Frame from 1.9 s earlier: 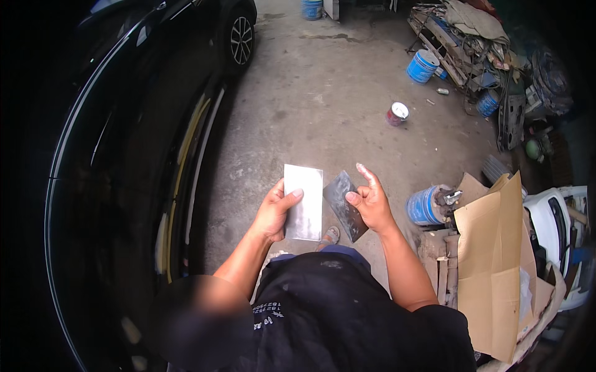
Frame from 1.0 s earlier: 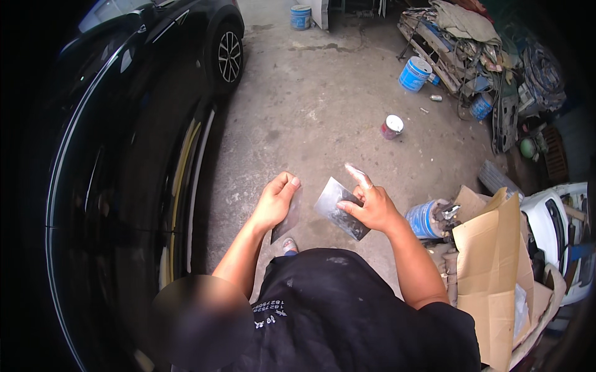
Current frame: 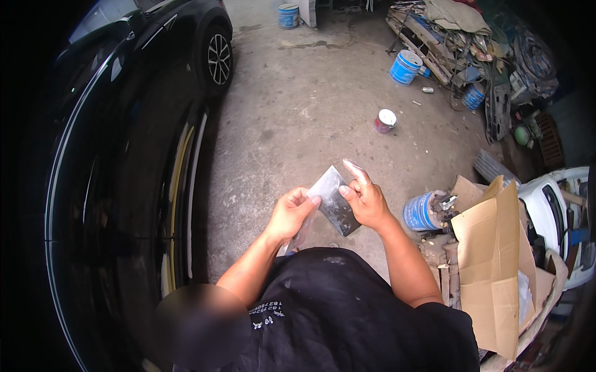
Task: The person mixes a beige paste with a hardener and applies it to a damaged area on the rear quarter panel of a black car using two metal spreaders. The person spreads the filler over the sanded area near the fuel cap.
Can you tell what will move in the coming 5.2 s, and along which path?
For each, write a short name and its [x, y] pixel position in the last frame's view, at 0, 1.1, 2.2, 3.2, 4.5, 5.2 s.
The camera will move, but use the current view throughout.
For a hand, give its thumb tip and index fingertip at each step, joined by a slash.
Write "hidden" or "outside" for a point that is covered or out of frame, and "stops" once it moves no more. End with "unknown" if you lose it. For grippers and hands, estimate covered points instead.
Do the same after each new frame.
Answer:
clean silver metal spreader: [298, 232] [293, 240] [316, 212] [368, 148] [359, 115] [360, 115]
dark stained metal spreader: [335, 201] [357, 170] [344, 194] [392, 153] [386, 128] [390, 120]
left hand: [318, 196]/[317, 200] [314, 203]/[310, 213] [315, 200]/[321, 196] [371, 142]/[363, 134] [360, 106]/[353, 102] [361, 105]/[353, 101]
right hand: [342, 190]/[349, 161] [362, 159]/[361, 146] [350, 172]/[340, 161] [387, 155]/[388, 139] [385, 133]/[397, 105] [389, 125]/[406, 102]

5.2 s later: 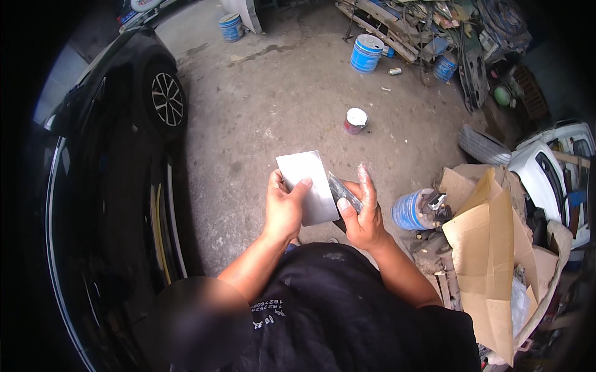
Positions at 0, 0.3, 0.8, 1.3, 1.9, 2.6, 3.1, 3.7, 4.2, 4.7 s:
clean silver metal spreader: [308, 189] [306, 186] [301, 179] [311, 188] [311, 219] [305, 223] [287, 205] [321, 234] stops
dark stained metal spreader: [344, 201] [343, 200] [347, 208] [380, 176] [355, 210] [334, 200] [310, 183] [356, 222] [348, 217] [346, 215]
left hand: [306, 177]/[296, 170] [308, 175]/[295, 167] [302, 169]/[291, 162] [312, 183]/[304, 174] [329, 188]/[326, 191] [317, 186]/[318, 187] [289, 171]/[289, 177] [337, 194]/[341, 191] [329, 190]/[332, 184] [326, 186]/[328, 183]
right hand: [344, 205]/[363, 168] [342, 206]/[358, 172] [348, 206]/[362, 173] [377, 155]/[387, 125] [343, 199]/[348, 161] [353, 177]/[362, 152] [364, 183]/[360, 162] [399, 193]/[347, 167] [386, 186]/[343, 168] [372, 187]/[338, 175]

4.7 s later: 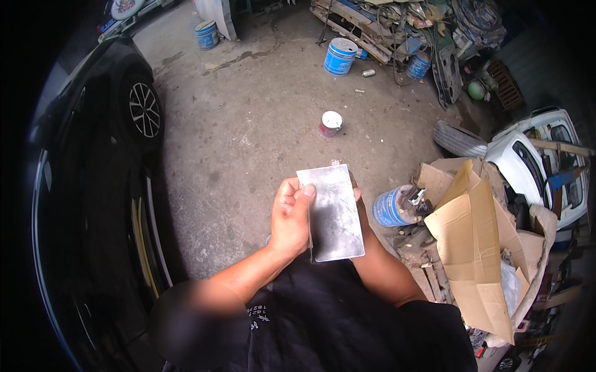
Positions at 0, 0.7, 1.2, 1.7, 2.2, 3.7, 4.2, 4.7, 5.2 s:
clean silver metal spreader: [310, 232] [303, 235] [305, 233] [292, 225] [286, 219] [294, 181] [279, 165] [304, 155] [351, 117]
dark stained metal spreader: [332, 213] [331, 217] [331, 211] [310, 198] [300, 193] [262, 185] [255, 178] [278, 166] [337, 155]
left hand: [310, 186]/[312, 183] [315, 186]/[317, 185] [307, 186]/[310, 182] [290, 180]/[289, 178] [280, 176]/[278, 175] [265, 171]/[261, 158] [260, 166]/[262, 155] [283, 153]/[285, 145] [331, 128]/[329, 129]
right hand: [356, 183]/[321, 175] [357, 188]/[312, 169] [366, 189]/[328, 161] [352, 174]/[350, 151] [325, 196]/[325, 169] [301, 169]/[328, 133] [287, 155]/[310, 120] [309, 145]/[330, 116] [354, 114]/[368, 91]

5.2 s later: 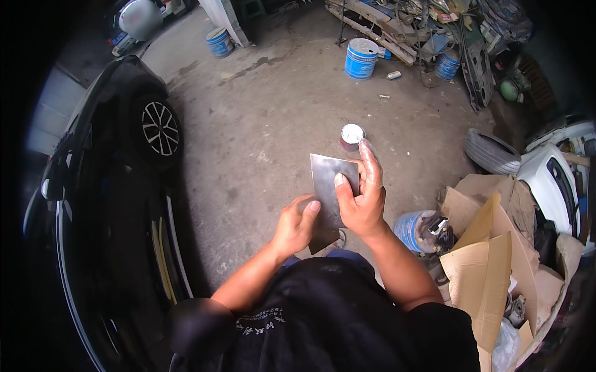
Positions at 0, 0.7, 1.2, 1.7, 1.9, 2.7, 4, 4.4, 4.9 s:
clean silver metal spreader: [335, 192] [345, 153] [310, 159] [304, 182] [306, 182] [312, 203] [357, 152] [333, 160] [269, 106]
dark stained metal spreader: [319, 232] [283, 197] [281, 203] [262, 190] [250, 178] [274, 206] [326, 232] [320, 202] [288, 137]
left hand: [312, 201]/[315, 196] [277, 168]/[284, 177] [297, 173]/[295, 169] [271, 153]/[273, 162] [247, 143]/[250, 158] [283, 175]/[283, 173] [338, 195]/[336, 202] [324, 167]/[328, 168] [270, 112]/[271, 111]
right hand: [341, 184]/[360, 153] [351, 141]/[368, 110] [316, 143]/[326, 109] [305, 164]/[311, 131] [308, 165]/[315, 130] [301, 185]/[295, 147] [364, 133]/[376, 112] [341, 149]/[348, 126] [317, 143]/[324, 118]

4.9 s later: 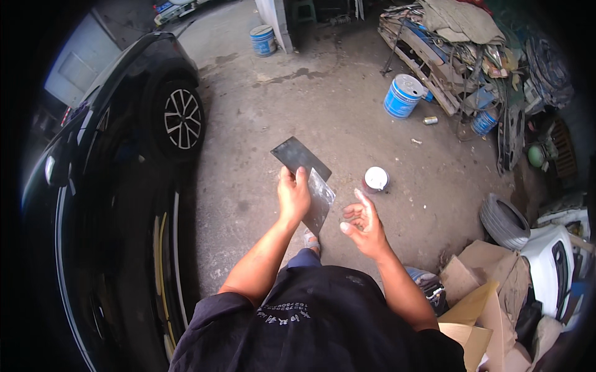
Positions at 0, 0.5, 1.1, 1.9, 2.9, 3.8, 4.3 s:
clean silver metal spreader: [301, 160] [344, 137] [384, 165] [367, 194] [354, 194] [362, 172] [358, 171]
dark stained metal spreader: [315, 201] [352, 172] [420, 189] [382, 205] [369, 184] [379, 183] [371, 183]
left hand: [301, 168]/[302, 165] [344, 144]/[337, 150] [382, 170]/[383, 171] [364, 194]/[367, 192] [360, 183]/[358, 185] [362, 171]/[361, 169] [357, 171]/[356, 168]
right hand: [343, 223]/[358, 194] [372, 176]/[386, 165] [420, 193]/[432, 185] [386, 206]/[393, 199] [370, 182]/[373, 172] [377, 174]/[370, 170] [370, 173]/[373, 169]

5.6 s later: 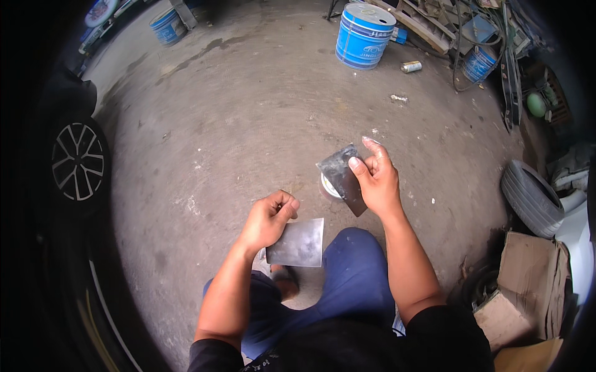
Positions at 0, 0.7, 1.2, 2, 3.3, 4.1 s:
clean silver metal spreader: [295, 243] [258, 232] [251, 239] [249, 232] [246, 220] [282, 225]
dark stained metal spreader: [346, 179] [268, 210] [261, 206] [264, 207] [276, 183] [322, 187]
small white hardener tube: hidden [343, 183] [382, 198] [363, 226] [363, 226] hidden
round white can lid: [333, 182] [333, 182] [333, 182] [347, 175] [380, 243] [388, 227]
left hand: [298, 203]/[294, 208] [238, 188]/[247, 199] [228, 193]/[229, 192] [226, 188]/[231, 197] [239, 189]/[238, 177] [279, 183]/[282, 182]
right hand: [347, 166]/[359, 146] [347, 190]/[345, 170] [376, 202]/[392, 184] [364, 186]/[370, 176] [380, 235]/[378, 221] [339, 204]/[335, 185]

